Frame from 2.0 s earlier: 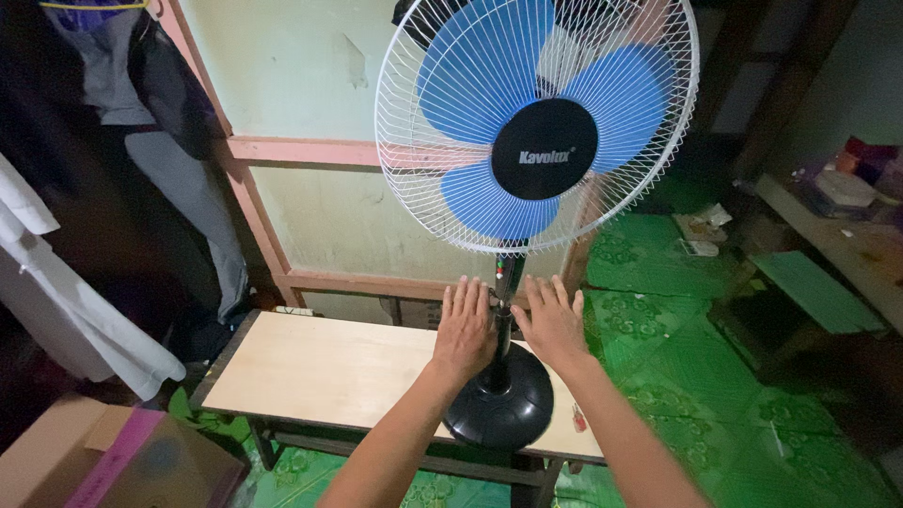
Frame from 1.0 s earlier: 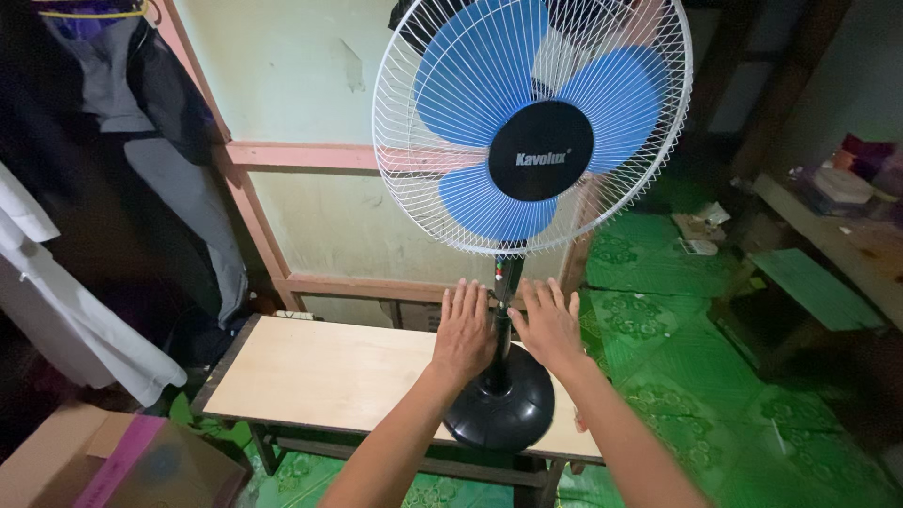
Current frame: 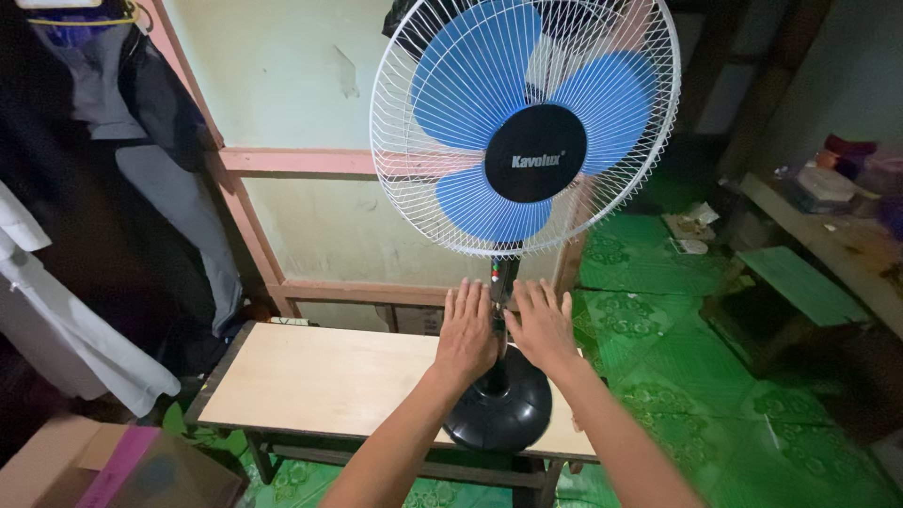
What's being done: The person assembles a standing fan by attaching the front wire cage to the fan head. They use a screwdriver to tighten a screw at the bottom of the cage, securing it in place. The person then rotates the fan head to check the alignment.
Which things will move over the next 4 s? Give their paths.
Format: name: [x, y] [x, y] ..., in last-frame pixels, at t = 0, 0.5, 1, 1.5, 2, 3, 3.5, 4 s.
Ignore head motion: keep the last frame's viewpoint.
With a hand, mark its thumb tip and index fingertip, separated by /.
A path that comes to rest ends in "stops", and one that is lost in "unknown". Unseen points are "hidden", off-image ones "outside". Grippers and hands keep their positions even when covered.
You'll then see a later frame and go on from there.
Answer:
left hand: [498, 329]/[482, 286] [502, 326]/[485, 285] [500, 329]/[483, 287] [506, 330]/[488, 285] [509, 333]/[488, 292] [513, 340]/[488, 303] [517, 341]/[493, 306] [506, 345]/[483, 312]
right hand: [507, 313]/[519, 282] [510, 314]/[521, 283] [512, 315]/[529, 285] [519, 314]/[533, 284] [527, 323]/[540, 290] [525, 332]/[538, 302] [520, 329]/[529, 305] [521, 332]/[529, 311]

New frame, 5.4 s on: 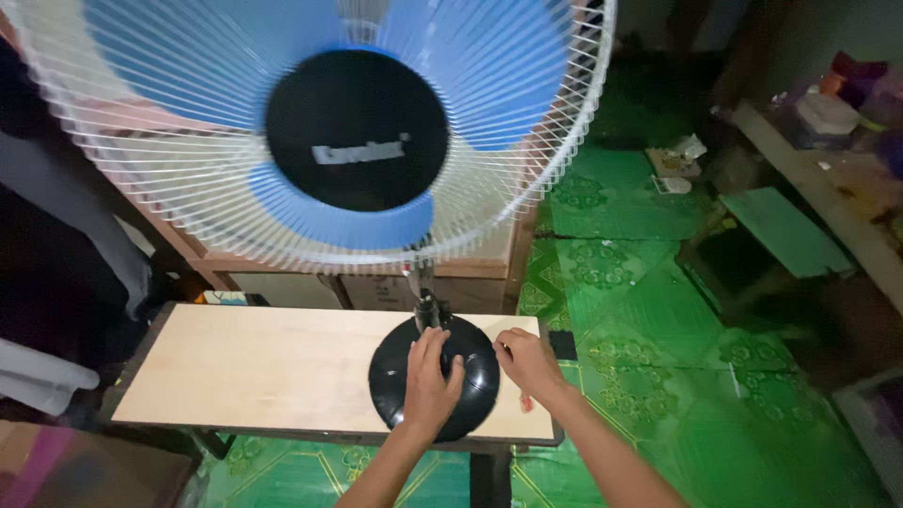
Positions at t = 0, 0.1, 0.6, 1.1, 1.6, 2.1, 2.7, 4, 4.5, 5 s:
small red-handled screwdriver: [525, 401] [525, 401] [525, 401] [525, 401] [525, 401] [531, 406] [538, 403] [530, 401] [538, 398] [543, 380]
left hand: [458, 359]/[445, 333] [461, 359]/[450, 333] [493, 374]/[487, 343] [524, 398]/[507, 355] [530, 406]/[517, 373] [529, 414]/[521, 387] [531, 412]/[528, 394] [514, 415]/[514, 403] [518, 413]/[517, 401] [520, 398]/[513, 378]
right hand: [496, 345]/[499, 346] [506, 341]/[509, 343] [543, 353]/[546, 353] [548, 369]/[548, 368] [544, 388]/[548, 380] [531, 403]/[541, 396] [532, 410]/[545, 404] [527, 408]/[540, 402] [534, 404]/[546, 405] [538, 385]/[550, 387]

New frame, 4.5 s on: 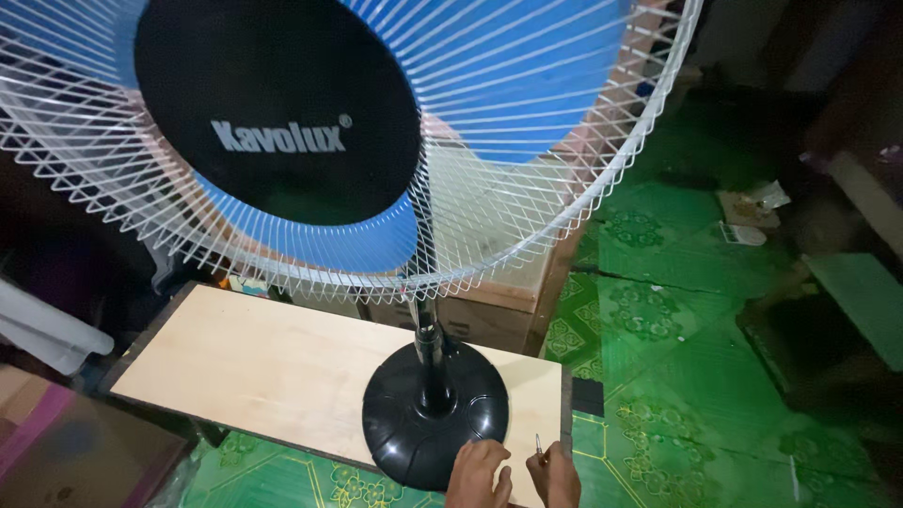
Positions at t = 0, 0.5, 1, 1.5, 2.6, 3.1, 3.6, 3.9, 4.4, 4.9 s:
small red-handled screwdriver: [539, 450] [547, 435] [548, 411] [555, 389] [510, 336] [479, 331] [462, 312] [468, 295] [466, 290] [475, 290]
left hand: [505, 471]/[506, 456] [505, 459]/[502, 431] [486, 435]/[477, 406] [458, 390]/[451, 368] [399, 308]/[400, 290] [383, 306]/[383, 286] [387, 293]/[390, 280] [395, 285]/[393, 275] [385, 292]/[389, 284] [387, 291]/[393, 287]
right hand: [532, 457]/[547, 461] [539, 439]/[554, 444] [538, 416]/[553, 419] [542, 393]/[555, 389] [498, 330]/[509, 315] [472, 329]/[477, 314] [459, 316]/[467, 296] [462, 307]/[467, 287] [461, 306]/[464, 289] [475, 298]/[472, 283]

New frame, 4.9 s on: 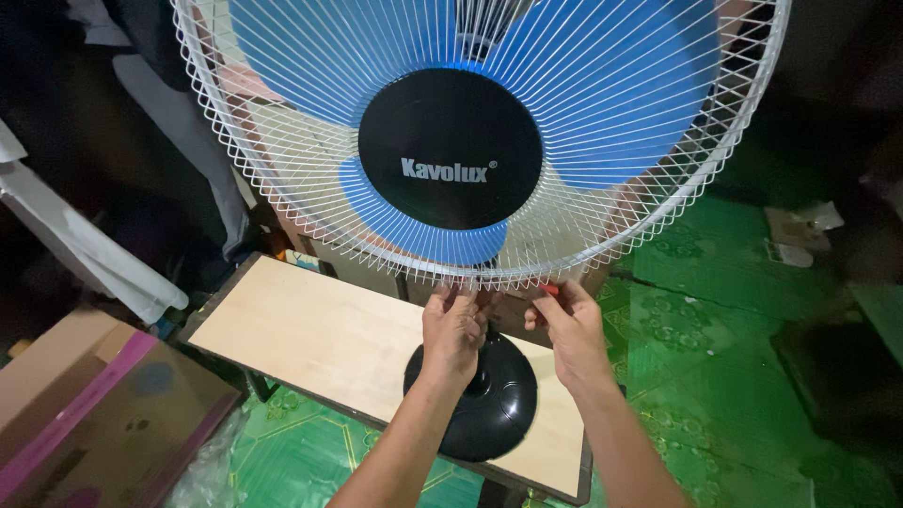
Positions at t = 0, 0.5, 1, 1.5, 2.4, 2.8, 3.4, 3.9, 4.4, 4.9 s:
left hand: [470, 281]/[472, 277] [469, 278]/[472, 271] [467, 279]/[470, 272] [468, 277]/[473, 267] [468, 279]/[471, 269] [467, 279]/[474, 270] [467, 282]/[472, 269] [466, 282]/[469, 269] [483, 284]/[475, 271] [488, 282]/[473, 266]

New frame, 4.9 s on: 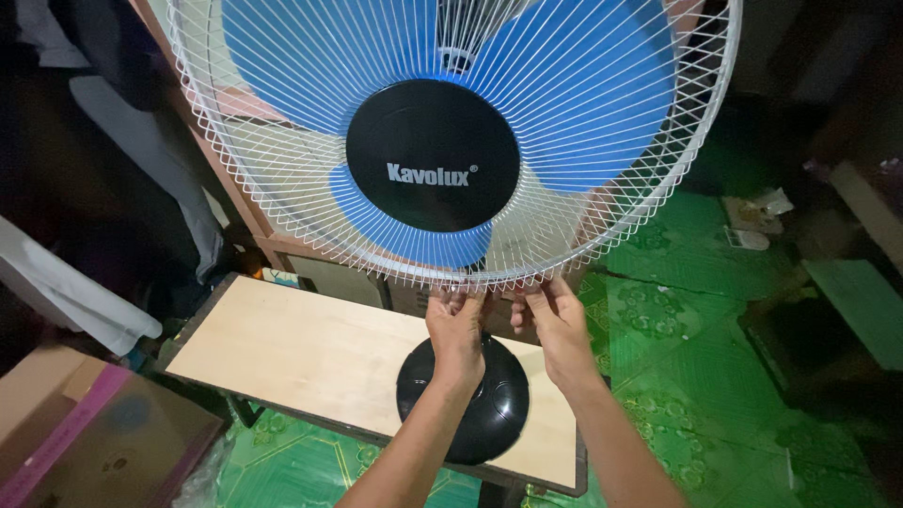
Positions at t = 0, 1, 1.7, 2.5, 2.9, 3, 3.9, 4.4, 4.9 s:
left hand: [480, 281]/[464, 268] [474, 283]/[471, 272] [473, 283]/[477, 274] [474, 285]/[477, 274] [472, 316]/[468, 302] [501, 374]/[511, 370] [574, 476]/[601, 497] [518, 378]/[530, 388] [444, 281]/[450, 273]
right hand: [529, 286]/[522, 282] [523, 291]/[528, 262] [529, 285]/[526, 275] [528, 286]/[528, 274] [526, 284]/[526, 275] stops

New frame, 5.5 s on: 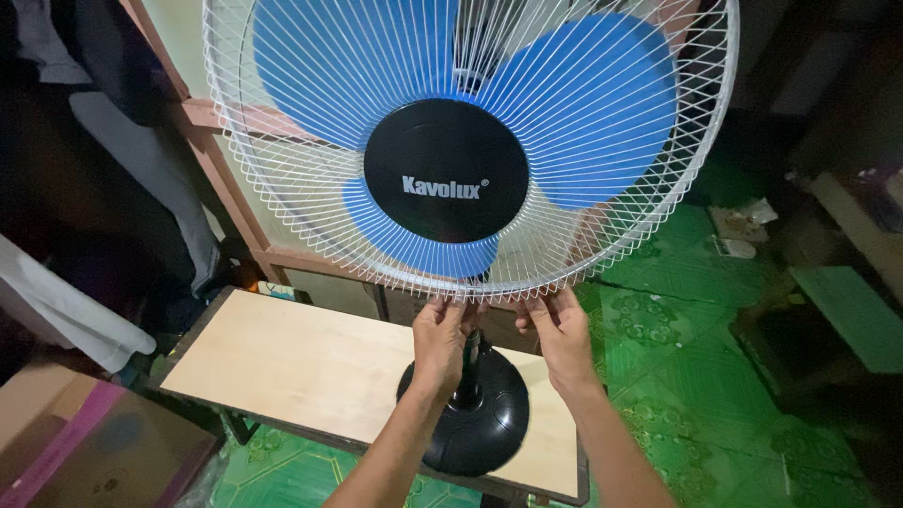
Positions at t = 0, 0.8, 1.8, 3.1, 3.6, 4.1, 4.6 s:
right hand: [530, 298]/[529, 287] [531, 297]/[532, 277] [547, 289]/[540, 286] [541, 291]/[539, 285] [553, 287]/[543, 280] [542, 288]/[540, 284] [540, 290]/[542, 278]

